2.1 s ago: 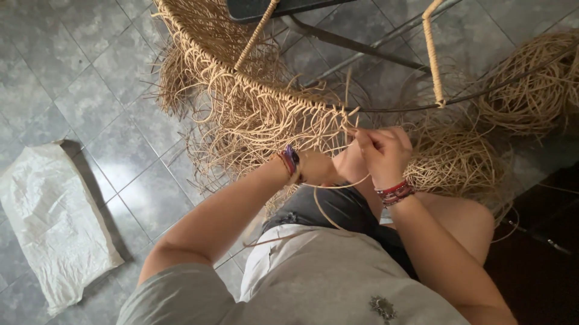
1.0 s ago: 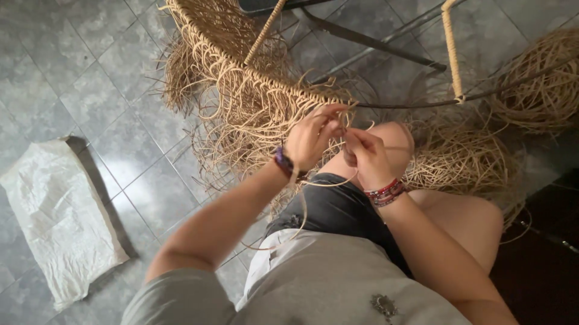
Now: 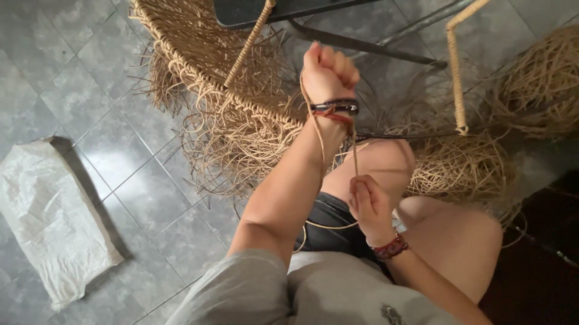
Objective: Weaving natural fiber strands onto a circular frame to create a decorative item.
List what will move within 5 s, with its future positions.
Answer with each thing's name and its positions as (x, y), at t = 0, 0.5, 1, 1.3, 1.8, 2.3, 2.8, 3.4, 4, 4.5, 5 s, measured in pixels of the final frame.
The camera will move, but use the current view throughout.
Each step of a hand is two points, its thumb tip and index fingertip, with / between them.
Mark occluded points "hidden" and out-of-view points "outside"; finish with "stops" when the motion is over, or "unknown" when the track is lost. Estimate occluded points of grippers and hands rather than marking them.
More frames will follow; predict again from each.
tan fiber strand: (353, 153) (341, 179) (302, 196) (321, 156) (363, 172) hidden hidden hidden hidden hidden hidden
tan fiber strand: hidden hidden hidden hidden hidden hidden hidden (578, 305) (536, 282) (488, 309) (557, 304)
left hand: (318, 42)/(323, 72) (335, 130)/(343, 163) (355, 187)/(342, 196) (311, 151)/(312, 146) (374, 206)/(379, 203) (508, 230)/(519, 211) (509, 230)/(516, 220) (537, 289)/(510, 303) (543, 255)/(543, 267) outside (514, 260)/(515, 256)
right hand: (357, 181)/(350, 190) (347, 195)/(333, 201) (349, 140)/(339, 123) (343, 140)/(333, 122) (385, 200)/(382, 181) (507, 230)/(499, 216) (523, 184)/(510, 178) (578, 307)/outside outside/(516, 317) (531, 248)/(529, 241) outside

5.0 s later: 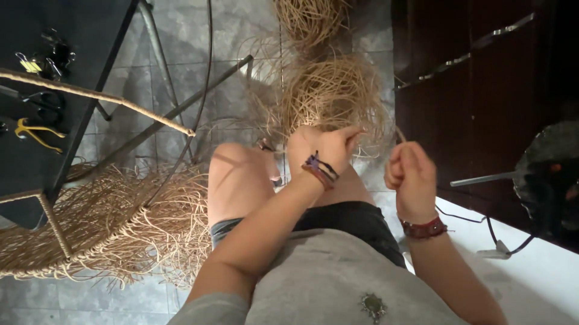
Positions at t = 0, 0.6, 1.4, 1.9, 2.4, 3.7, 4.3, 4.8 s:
tan fiber strand: (396, 135) (372, 140) (383, 122) (393, 133) (357, 170) (365, 181) (327, 103) (352, 86)
left hand: (361, 135)/(362, 131) (388, 170)/(389, 163) (318, 142)/(314, 128) (282, 116)/(291, 120) (354, 112)/(371, 113) (367, 133)/(366, 139) (359, 142)/(358, 157) (316, 123)/(322, 137)
right hand: (406, 145)/(393, 157) (389, 134)/(368, 139) (392, 128)/(389, 130) (395, 141)/(395, 141) (359, 182)/(356, 197) (391, 149)/(380, 159) (363, 130)/(360, 112) (397, 102)/(391, 98)

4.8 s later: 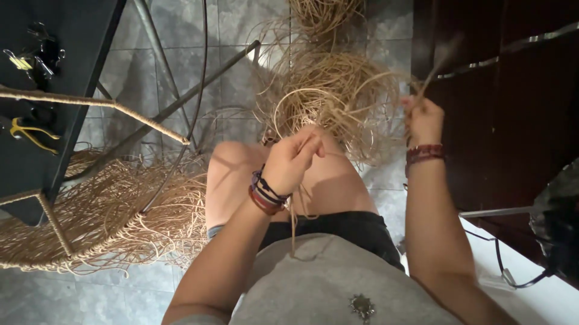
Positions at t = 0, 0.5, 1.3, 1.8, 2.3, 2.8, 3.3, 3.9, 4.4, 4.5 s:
tan fiber strand: (362, 90) (353, 156) (376, 141) (386, 152) (372, 148) (352, 164) (330, 186) (343, 160) (278, 133) (289, 141)
left hand: (318, 137)/(324, 152) (368, 175)/(363, 182) (376, 139)/(366, 138) (383, 148)/(385, 135) (359, 138)/(352, 136) (347, 166)/(347, 161) (308, 129)/(328, 137) (326, 205)/(331, 169) (292, 147)/(309, 150) (304, 159)/(310, 151)
right hand: (411, 105)/(405, 100) (374, 125)/(367, 128) (386, 145)/(382, 141) (387, 149)/(378, 148) (372, 151)/(361, 158) (394, 132)/(378, 128) (357, 154)/(345, 170) (344, 119)/(327, 121) (299, 194)/(297, 191) (296, 191)/(300, 177)

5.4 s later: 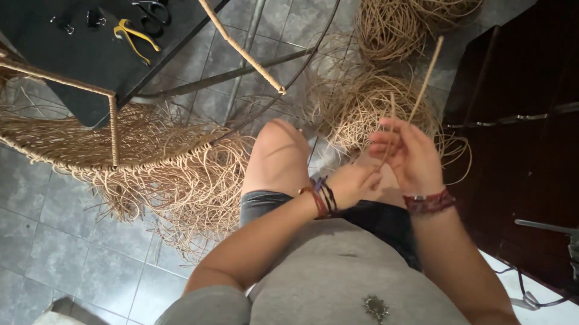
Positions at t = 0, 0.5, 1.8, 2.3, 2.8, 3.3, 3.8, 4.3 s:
tan fiber strand: (387, 152) (367, 134) (290, 162) (274, 167) (276, 167) (271, 180) (281, 176) (258, 163)
left hand: (382, 174)/(378, 176) (358, 127)/(370, 125) (239, 186)/(240, 188) (225, 192)/(232, 190) (228, 197)/(238, 189) (258, 205)/(250, 195) (274, 188)/(272, 179) (232, 181)/(234, 175)
right hand: (405, 124)/(384, 120) (364, 149)/(355, 169) (373, 155)/(384, 165) (348, 155)/(355, 157) (335, 159)/(345, 161) (319, 169)/(319, 168) (299, 170)/(305, 174) (296, 154)/(285, 156)

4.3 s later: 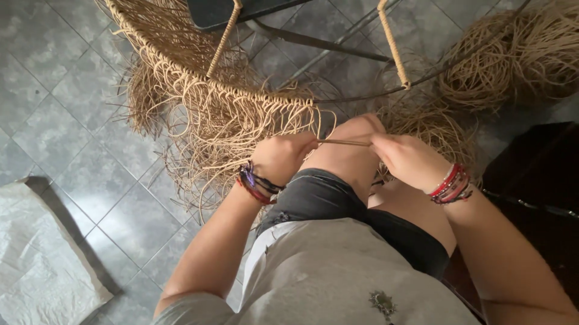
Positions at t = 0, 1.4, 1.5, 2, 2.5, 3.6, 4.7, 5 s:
tan fiber strand: (344, 142) (362, 126) (363, 118) (375, 117) (367, 114) (338, 130) (330, 139) (330, 136)
left hand: (316, 146)/(316, 142) (361, 152)/(363, 147) (363, 135)/(368, 128) (378, 97)/(377, 95) (363, 134)/(364, 124) (337, 183)/(330, 190) (343, 129)/(336, 125) (301, 191)/(294, 197)
right hand: (382, 150)/(367, 147) (364, 140)/(357, 128) (362, 150)/(361, 129) (378, 116)/(388, 97) (373, 126)/(372, 129) (346, 127)/(346, 130) (339, 129)/(336, 125) (338, 121)/(339, 120)

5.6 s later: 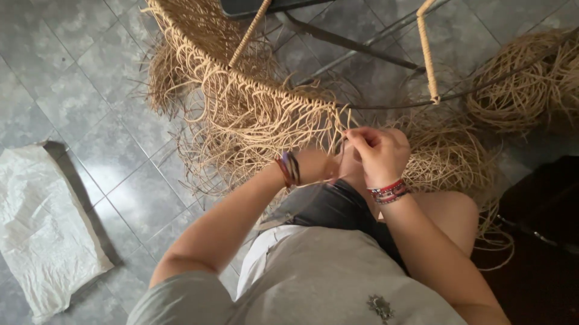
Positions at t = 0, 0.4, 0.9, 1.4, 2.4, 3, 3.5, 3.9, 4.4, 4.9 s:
tan fiber strand: (344, 144) (344, 150) (332, 144) (342, 126) (335, 141) (322, 129) (348, 144) hidden hidden hidden
tan fiber strand: hidden hidden hidden hidden hidden hidden hidden hidden (518, 195) (476, 236)
left hand: (337, 178)/(333, 175) (315, 180)/(305, 188) (336, 152)/(326, 132) (338, 92)/(341, 92) (327, 98)/(335, 94) (327, 135)/(333, 128) (343, 173)/(345, 172) (477, 190)/(493, 171) (489, 186)/(498, 184) (502, 211)/(503, 220)
right hand: (345, 131)/(346, 134) (346, 134)/(345, 133) (340, 137)/(338, 142) (351, 133)/(351, 129) (341, 165)/(335, 168) (337, 115)/(332, 101) (407, 174)/(410, 156) (469, 205)/(466, 197) (517, 195)/(507, 197) (479, 257)/(484, 251)

